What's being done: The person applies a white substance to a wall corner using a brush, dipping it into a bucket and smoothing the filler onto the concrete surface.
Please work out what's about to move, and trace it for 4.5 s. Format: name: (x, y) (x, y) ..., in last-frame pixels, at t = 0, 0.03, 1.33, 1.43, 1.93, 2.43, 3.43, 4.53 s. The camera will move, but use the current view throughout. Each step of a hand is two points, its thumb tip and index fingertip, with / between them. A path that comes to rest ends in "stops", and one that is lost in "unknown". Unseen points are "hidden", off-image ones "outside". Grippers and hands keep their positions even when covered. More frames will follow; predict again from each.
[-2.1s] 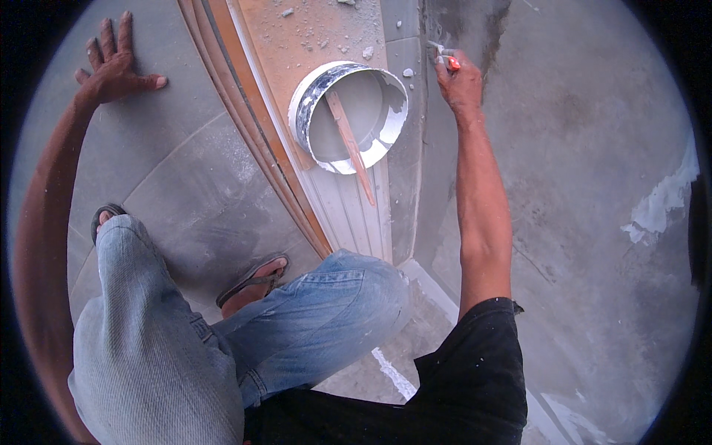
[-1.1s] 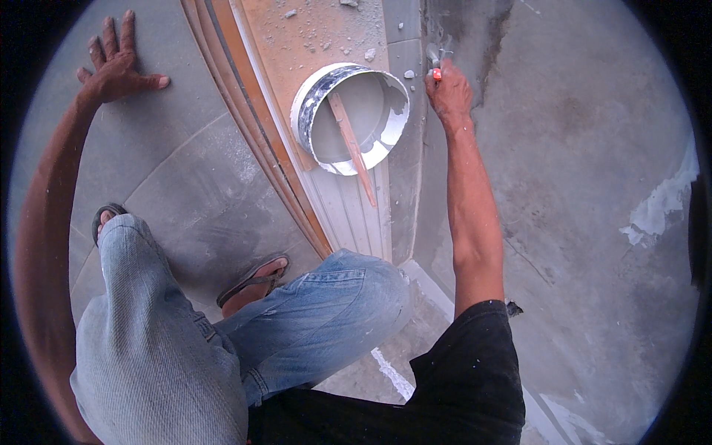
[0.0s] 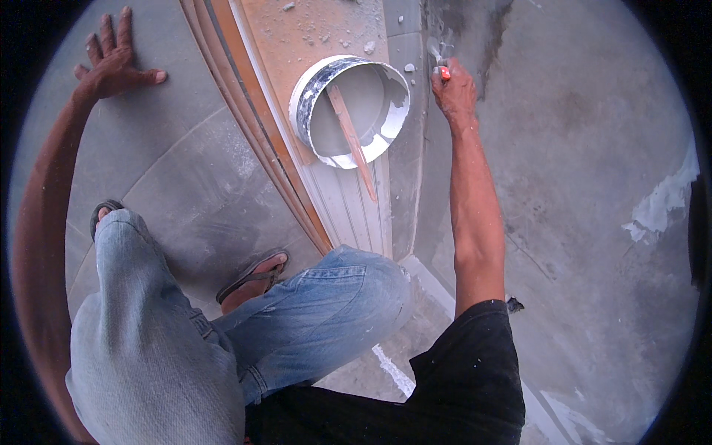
paintbrush with red-tipped handle: (442, 65) (442, 65) (440, 91) (440, 92) (438, 103) (438, 161) (442, 95) (465, 67)
right hand: (437, 73)/(447, 68) (437, 74)/(447, 68) (435, 101)/(446, 95) (435, 103)/(445, 97) (433, 113)/(443, 106) (433, 171)/(442, 162) (437, 106)/(448, 95) (459, 78)/(470, 74)

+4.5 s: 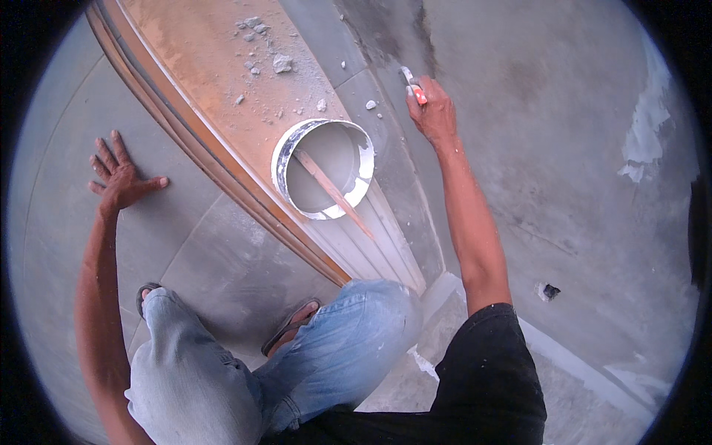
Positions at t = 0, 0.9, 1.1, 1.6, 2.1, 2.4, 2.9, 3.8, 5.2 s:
paintbrush with red-tipped handle: (414, 86) (431, 95) (426, 107) (394, 77) (391, 78) (389, 79) (389, 81) (395, 88) (401, 104)
right hand: (412, 99)/(421, 90) (432, 112)/(439, 105) (424, 113)/(429, 107) (392, 83)/(397, 76) (393, 86)/(397, 77) (391, 88)/(397, 79) (390, 90)/(398, 81) (394, 98)/(402, 89) (401, 114)/(409, 106)

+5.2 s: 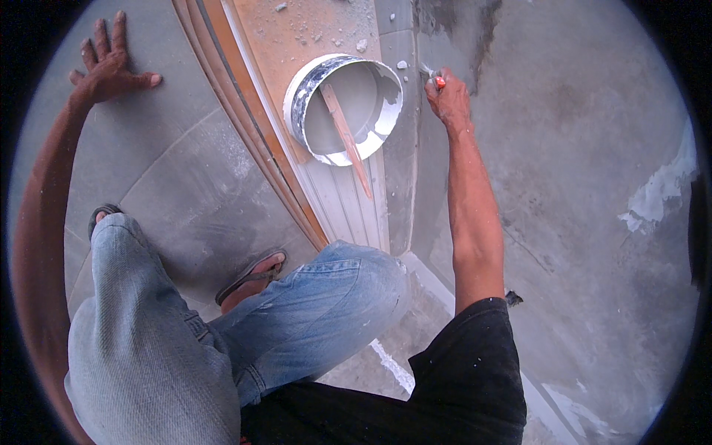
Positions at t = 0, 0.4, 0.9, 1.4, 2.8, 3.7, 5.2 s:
paintbrush with red-tipped handle: (434, 76) (434, 83) (434, 89) (439, 87) (436, 101) (438, 116) (436, 113)
right hand: (431, 85)/(442, 80) (431, 92)/(442, 87) (431, 100)/(442, 94) (433, 93)/(441, 86) (433, 109)/(442, 105) (434, 120)/(443, 116) (433, 121)/(442, 115)

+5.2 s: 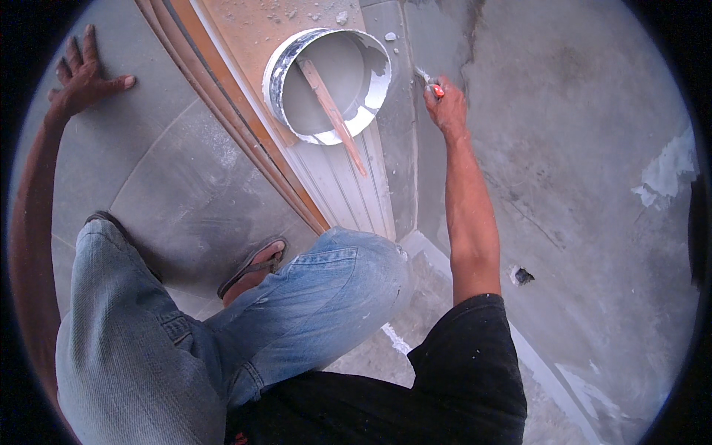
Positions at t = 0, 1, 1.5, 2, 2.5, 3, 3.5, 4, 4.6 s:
paintbrush with red-tipped handle: (431, 83) (427, 99) (432, 105) (425, 105) (430, 140) (415, 98) (415, 100) (420, 99) (452, 183)
right hand: (428, 92)/(437, 86) (428, 107)/(437, 102) (427, 111)/(436, 103) (424, 113)/(430, 102) (427, 146)/(432, 139) (405, 109)/(408, 101) (412, 117)/(415, 105) (416, 112)/(420, 101) (445, 195)/(456, 190)

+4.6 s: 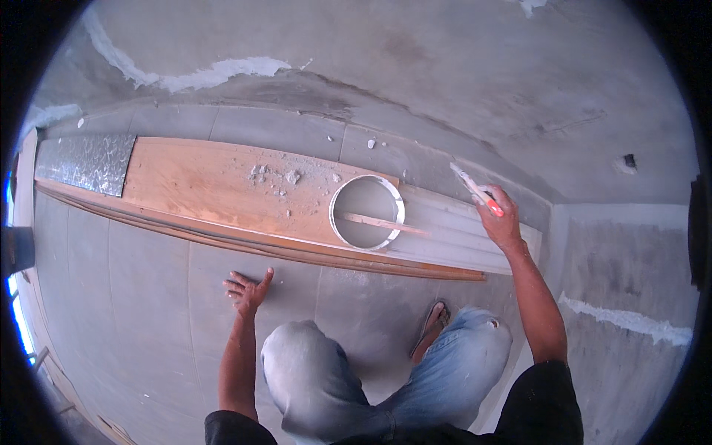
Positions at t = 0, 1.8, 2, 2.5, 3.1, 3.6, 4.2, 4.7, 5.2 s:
paintbrush with red-tipped handle: (476, 189) (409, 170) (404, 166) (403, 164) (408, 165) (413, 166) (412, 166) (377, 192) (350, 184)
white bucket: (367, 212) (367, 212) (367, 212) (367, 212) (367, 212) (367, 212) (367, 212) (361, 212) (335, 207)
left hand: (275, 274)/(232, 275) (310, 136)/(300, 120) (317, 138)/(309, 128) (339, 141)/(329, 123) (353, 157)/(349, 145) (347, 155)/(346, 128) (327, 159)/(323, 146) (337, 216)/(328, 205) (299, 211)/(297, 206)
right hand: (479, 201)/(485, 189) (418, 176)/(423, 176) (411, 171)/(417, 170) (410, 168)/(417, 167) (414, 169)/(421, 169) (425, 172)/(430, 170) (424, 173)/(431, 173) (378, 197)/(382, 191) (350, 188)/(356, 181)

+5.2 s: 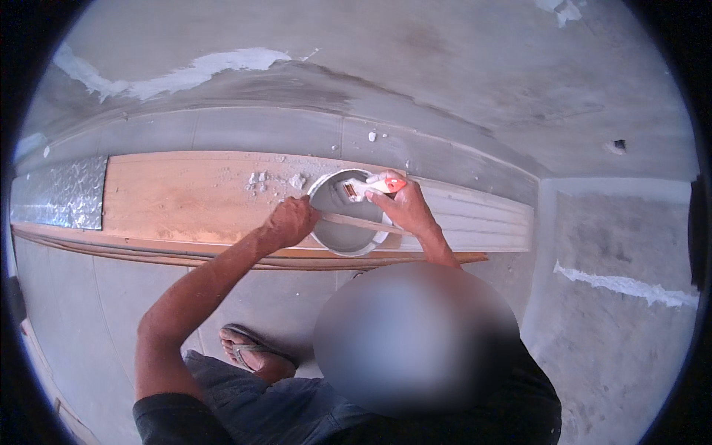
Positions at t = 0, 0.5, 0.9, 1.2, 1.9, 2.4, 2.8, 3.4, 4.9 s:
paintbrush with red-tipped handle: (368, 188) (283, 153) (285, 160) (274, 157) (276, 152) (276, 151) (281, 157) (299, 158) (352, 119)
white bucket: (350, 212) (260, 187) (258, 185) (258, 185) (254, 183) (254, 183) (254, 183) (254, 183) (252, 190)
wooden stir stick: (365, 224) (365, 224) (365, 224) (365, 224) (365, 224) (283, 194) (283, 219) (262, 228) (249, 234)
left hand: (308, 219)/(305, 215) (222, 200)/(217, 198) (220, 195)/(214, 196) (221, 195)/(217, 197) (259, 202)/(262, 180) (282, 211)/(289, 191) (273, 222)/(277, 215) (252, 228)/(251, 217) (209, 201)/(211, 205)
right hand: (371, 194)/(374, 183) (288, 162)/(289, 150) (281, 166)/(292, 153) (269, 166)/(286, 151) (274, 148)/(284, 140) (277, 144)/(288, 137) (277, 153)/(289, 145) (318, 141)/(313, 150) (369, 131)/(365, 125)

